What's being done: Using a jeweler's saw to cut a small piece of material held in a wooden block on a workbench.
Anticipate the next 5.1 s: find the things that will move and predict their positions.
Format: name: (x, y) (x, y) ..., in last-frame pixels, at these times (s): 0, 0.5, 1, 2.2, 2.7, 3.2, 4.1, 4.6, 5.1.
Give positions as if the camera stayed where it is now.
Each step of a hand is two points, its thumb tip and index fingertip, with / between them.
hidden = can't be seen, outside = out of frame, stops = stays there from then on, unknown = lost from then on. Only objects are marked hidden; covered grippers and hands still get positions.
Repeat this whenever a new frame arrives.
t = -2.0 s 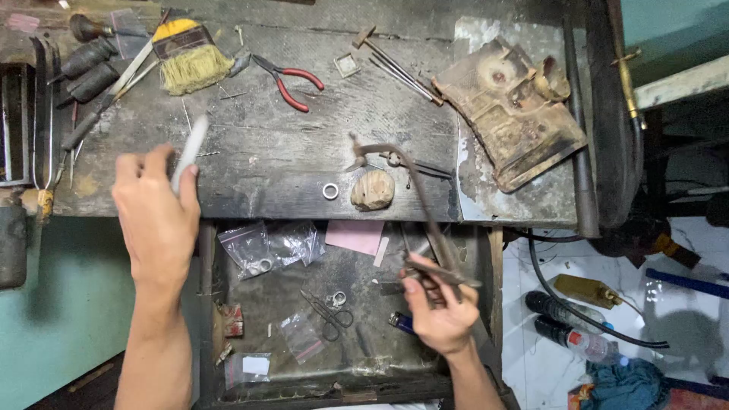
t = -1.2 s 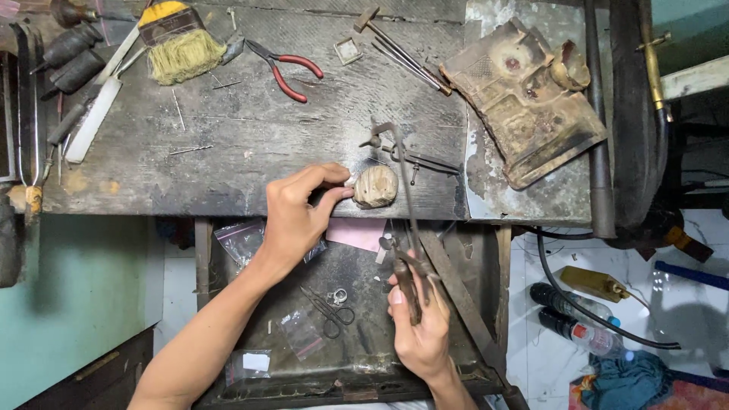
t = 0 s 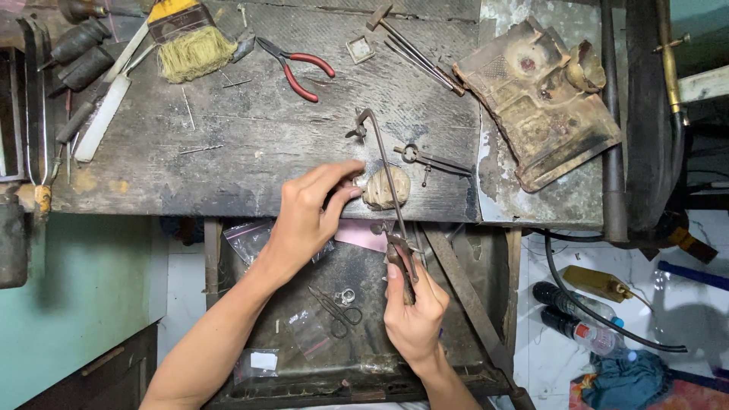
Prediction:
jeweler's saw: (394, 196) (386, 194) (385, 193) (378, 204) (370, 184) (377, 210) (371, 189) (375, 202) (382, 206)
left hand: (357, 187)/(362, 166) (357, 192)/(359, 182) (355, 194)/(355, 191) (352, 189)/(348, 196) stops
right hand: (396, 269)/(396, 249) (387, 262)/(388, 244) (386, 262)/(387, 241) (389, 277)/(387, 257) (378, 251)/(378, 234) (387, 284)/(387, 263) (382, 255)/(379, 234) (385, 276)/(381, 261) (391, 278)/(391, 255)

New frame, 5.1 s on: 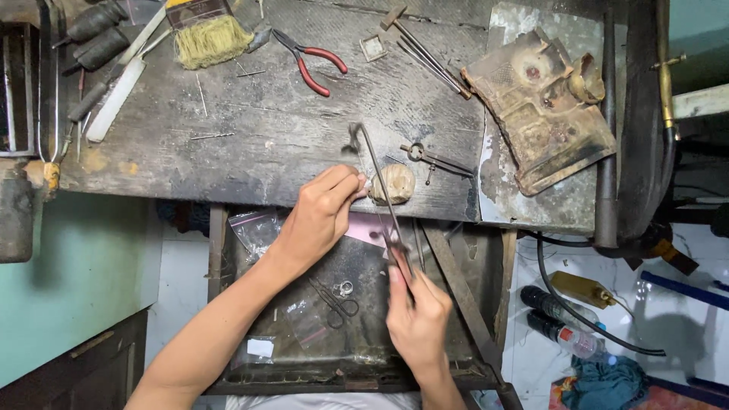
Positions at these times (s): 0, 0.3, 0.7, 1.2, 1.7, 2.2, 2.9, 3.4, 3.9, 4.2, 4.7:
jeweler's saw: (388, 203) (395, 201) (399, 190) (387, 190) (385, 197) (384, 197) (380, 186) (382, 191) (388, 201) (386, 203) (379, 181)
left hand: (359, 183)/(354, 195) (359, 185)/(355, 195) (360, 187)/(362, 174) (361, 189)/(359, 187) (358, 183)/(359, 187) (357, 182)/(360, 186) (358, 183)/(359, 190) stops
right hand: (394, 272)/(395, 250) (397, 273)/(397, 251) (400, 264)/(400, 243) (390, 257)/(389, 239) (386, 269)/(387, 249) (386, 266)/(383, 249) (385, 259)/(385, 236) (385, 268)/(387, 243) (388, 276)/(391, 253) (389, 281)/(390, 257) (383, 255)/(384, 234)

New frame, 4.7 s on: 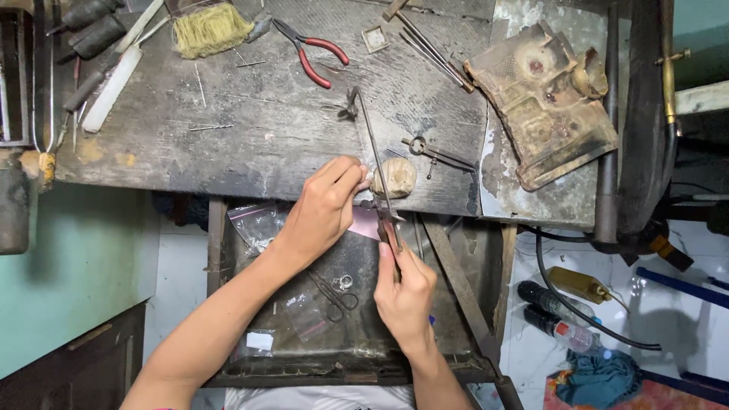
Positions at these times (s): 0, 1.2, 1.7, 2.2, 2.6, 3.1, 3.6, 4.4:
jeweler's saw: (380, 175) (387, 183) (384, 180) (387, 194) (392, 208) (383, 179) (388, 205) (397, 207)
right hand: (384, 249)/(385, 228) (391, 256)/(392, 235) (388, 252)/(389, 233) (395, 269)/(394, 245) (405, 285)/(405, 258) (392, 250)/(390, 235) (404, 282)/(403, 258) (411, 282)/(412, 255)

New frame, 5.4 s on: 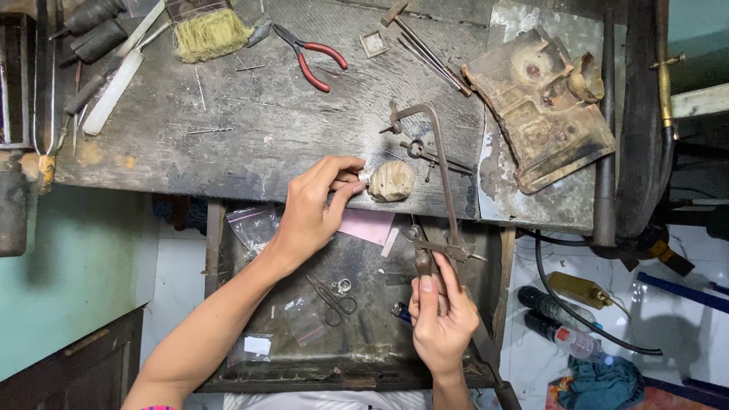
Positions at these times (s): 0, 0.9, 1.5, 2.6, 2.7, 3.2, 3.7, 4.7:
jeweler's saw: (448, 194) (418, 192) (397, 191) (437, 191) (440, 194) (425, 202) (375, 225) (431, 208)
white wax stick: (114, 92) (114, 92) (114, 92) (114, 92) (114, 92) (115, 82) (340, 241) (140, 91)
left hand: (359, 183)/(360, 169) (360, 182)/(362, 168) (367, 185)/(368, 182) (298, 139)/(315, 126) (235, 116)/(257, 83) (112, 105)/(86, 94) (333, 245)/(345, 245) (361, 180)/(367, 168)
right hand: (424, 280)/(435, 256) (399, 274)/(398, 262) (378, 264)/(386, 241) (412, 269)/(421, 247) (416, 270)/(424, 249) (406, 280)/(414, 258) (384, 296)/(380, 304) (408, 287)/(413, 265)

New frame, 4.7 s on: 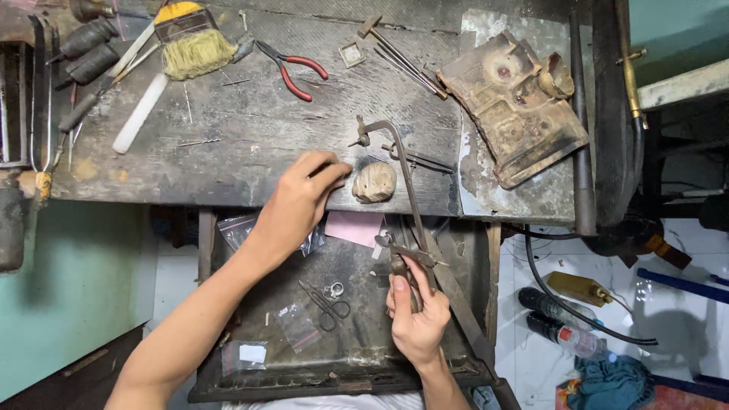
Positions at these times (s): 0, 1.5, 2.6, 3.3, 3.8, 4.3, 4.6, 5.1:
jeweler's saw: (413, 205) (360, 195) (359, 193) (356, 181) (355, 189) (356, 179) (359, 188) (357, 188)
right hand: (395, 282)/(400, 261) (369, 257)/(375, 236) (368, 263)/(373, 244) (366, 249)/(370, 229) (366, 258)/(370, 238) (365, 244)/(371, 225) (366, 257)/(372, 233) (365, 255)/(369, 235)

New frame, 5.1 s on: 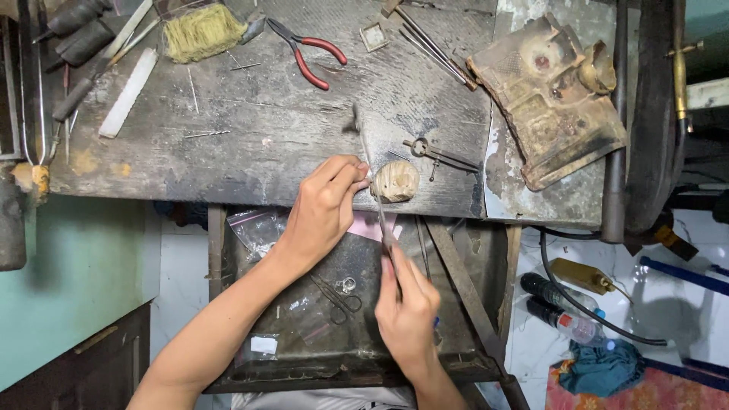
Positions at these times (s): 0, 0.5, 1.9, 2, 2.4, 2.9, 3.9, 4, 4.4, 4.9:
jeweler's saw: (377, 191) (376, 185) (376, 184) (374, 189) (375, 179) (381, 202) (453, 185) (445, 184) stops
right hand: (384, 264)/(389, 242) (384, 254)/(389, 232) (383, 253)/(388, 230) (387, 260)/(390, 238) (383, 250)/(388, 229) (386, 274)/(388, 259) (417, 271)/(434, 243) (414, 267)/(431, 240) (413, 264)/(428, 238) (413, 261)/(423, 235)

